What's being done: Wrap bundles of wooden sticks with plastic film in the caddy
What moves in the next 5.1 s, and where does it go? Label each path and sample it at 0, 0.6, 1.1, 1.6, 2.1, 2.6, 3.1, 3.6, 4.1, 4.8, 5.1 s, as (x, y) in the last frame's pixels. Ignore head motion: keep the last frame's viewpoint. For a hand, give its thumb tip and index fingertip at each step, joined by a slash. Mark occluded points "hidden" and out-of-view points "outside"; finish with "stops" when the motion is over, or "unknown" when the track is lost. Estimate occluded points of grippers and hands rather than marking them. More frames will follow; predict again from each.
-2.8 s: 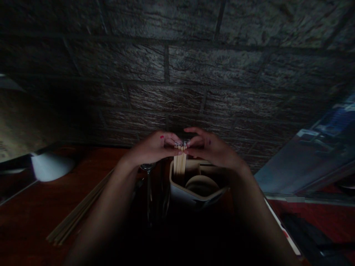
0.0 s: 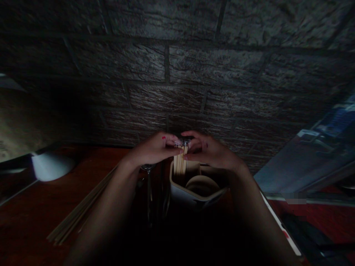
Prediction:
left hand: (185, 152)/(185, 152) (185, 153)/(185, 142) (184, 142)/(182, 134) (184, 150)/(184, 135) (180, 145)/(180, 133) (185, 151)/(186, 135) (184, 149)/(185, 136) (184, 150)/(185, 136) (184, 149)/(186, 138) stops

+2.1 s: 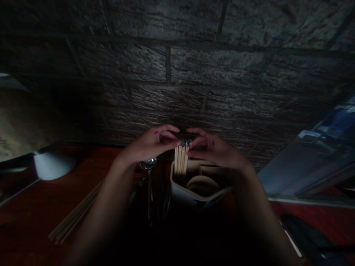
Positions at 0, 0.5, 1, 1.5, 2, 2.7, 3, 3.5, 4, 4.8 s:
left hand: (181, 145)/(181, 133) (186, 151)/(187, 135) (185, 149)/(186, 136) (185, 150)/(186, 136) (185, 149)/(187, 138) (185, 151)/(186, 139) (186, 151)/(187, 140) (185, 151)/(186, 139) (180, 161)/(185, 147) (181, 159)/(180, 159)
right hand: (189, 155)/(186, 132) (187, 155)/(183, 134) (187, 155)/(183, 135) (188, 155)/(185, 135) (187, 155)/(183, 136) (186, 154)/(183, 135) (186, 155)/(183, 136) (186, 156)/(183, 135) (184, 161)/(180, 137) (184, 159)/(179, 139)

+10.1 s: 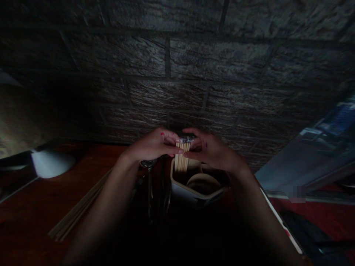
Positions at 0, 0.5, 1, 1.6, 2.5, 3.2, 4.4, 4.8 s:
left hand: (184, 154)/(182, 151) (185, 153)/(180, 153) (182, 157)/(178, 155) (180, 152)/(179, 155) (181, 153)/(180, 155) (181, 153)/(178, 158) (178, 152)/(179, 153) (179, 151)/(179, 153)

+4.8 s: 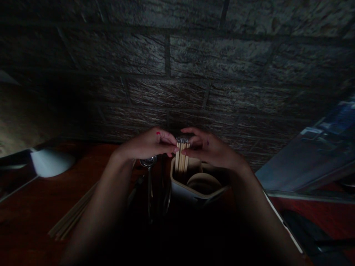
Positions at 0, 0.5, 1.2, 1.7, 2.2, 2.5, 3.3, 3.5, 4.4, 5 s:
left hand: (178, 151)/(179, 153) (180, 151)/(179, 154) (180, 152)/(179, 154) (183, 149)/(180, 153) (183, 149)/(182, 153) (183, 149)/(182, 152) (184, 150)/(183, 153) stops
right hand: (183, 154)/(179, 134) (184, 154)/(180, 133) (183, 152)/(181, 133) (184, 153)/(180, 131) (185, 154)/(180, 132) (183, 153)/(181, 133) (187, 155)/(183, 134) (188, 155)/(183, 138) (186, 154)/(183, 143) (187, 156)/(182, 141)

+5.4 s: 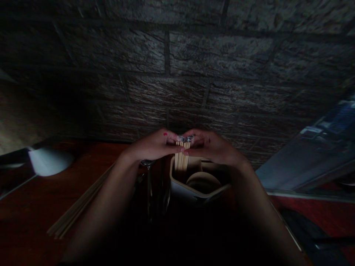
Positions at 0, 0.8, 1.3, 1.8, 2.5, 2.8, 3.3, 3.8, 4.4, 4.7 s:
left hand: (185, 150)/(184, 154) (185, 151)/(180, 156) (184, 150)/(177, 156) (181, 147)/(182, 150) (181, 150)/(182, 151) (181, 151)/(181, 152) (182, 152)/(183, 152) (183, 152)/(183, 149) (183, 151)/(186, 137) (186, 149)/(187, 136)
right hand: (185, 155)/(181, 142) (184, 154)/(184, 147) (184, 154)/(186, 150) (184, 154)/(183, 144) (183, 154)/(184, 150) (183, 154)/(184, 150) (183, 155)/(182, 152) (186, 158)/(185, 148) (191, 157)/(187, 140) (190, 151)/(187, 140)

